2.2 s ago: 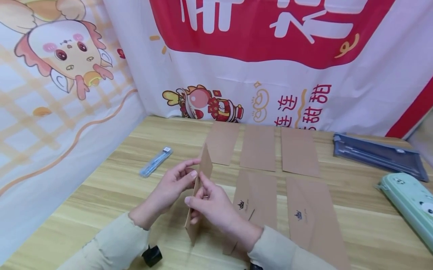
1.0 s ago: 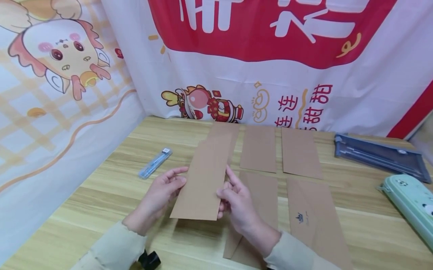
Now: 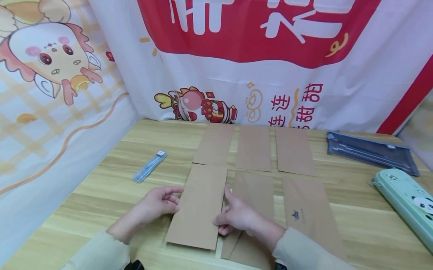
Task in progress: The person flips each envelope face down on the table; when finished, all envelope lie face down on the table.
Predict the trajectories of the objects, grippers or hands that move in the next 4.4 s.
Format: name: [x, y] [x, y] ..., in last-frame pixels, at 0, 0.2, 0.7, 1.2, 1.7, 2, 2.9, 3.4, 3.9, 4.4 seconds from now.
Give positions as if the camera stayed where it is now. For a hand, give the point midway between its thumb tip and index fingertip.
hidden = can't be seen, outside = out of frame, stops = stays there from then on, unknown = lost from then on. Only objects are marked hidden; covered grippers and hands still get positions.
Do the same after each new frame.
brown kraft envelope: [251, 214] [251, 214] [251, 214] [251, 214] [251, 214] [251, 214] [249, 215] [237, 210] [224, 205] [233, 202]
left hand: [179, 198] [178, 202] [176, 201] [179, 192] [215, 190] [223, 197] [224, 203] [215, 197] [209, 189] [230, 184]
right hand: [218, 202] [217, 203] [215, 204] [220, 190] [254, 194] [269, 204] [273, 206] [258, 202] [238, 199] [240, 200]

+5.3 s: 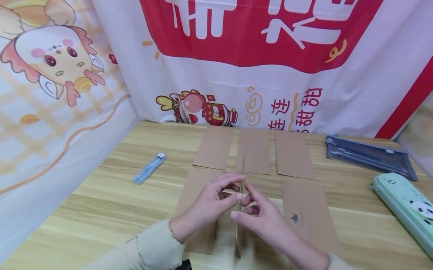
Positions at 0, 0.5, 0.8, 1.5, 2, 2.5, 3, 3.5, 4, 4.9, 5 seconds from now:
brown kraft envelope: [241, 204] [238, 203] [241, 200] [248, 189] [247, 193] [247, 212] [249, 216] stops
left hand: [241, 186] [236, 183] [237, 183] [218, 183] [221, 188] [223, 203] [226, 209] [227, 211] [228, 212] [271, 197] [275, 199]
right hand: [235, 196] [230, 196] [235, 197] [265, 188] [266, 192] [265, 205] [264, 210] [264, 210] [264, 211] [328, 199] [334, 203]

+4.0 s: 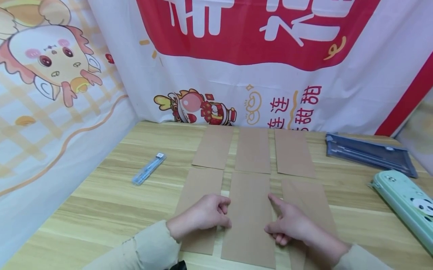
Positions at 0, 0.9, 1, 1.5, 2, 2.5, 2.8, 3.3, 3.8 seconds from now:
brown kraft envelope: [309, 222] [309, 222] [309, 222] [309, 222] [309, 222] [309, 223] [304, 220] [288, 217] [281, 214]
left hand: [228, 212] [272, 196] [276, 198] [284, 203] [288, 207] [286, 201] [282, 196] [262, 193] [260, 188]
right hand: [264, 211] [329, 198] [335, 201] [339, 211] [334, 209] [333, 208] [325, 206] [302, 202] [291, 201]

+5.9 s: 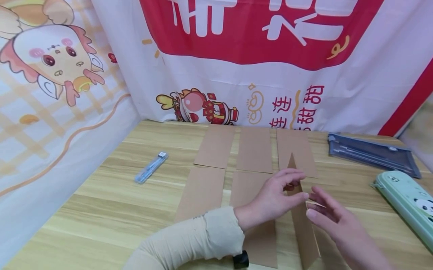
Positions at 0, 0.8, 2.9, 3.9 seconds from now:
brown kraft envelope: [302, 210] [302, 212] [314, 210] hidden
left hand: [303, 185] [296, 182] [283, 200] unknown
right hand: [308, 198] [297, 198] [331, 209] unknown

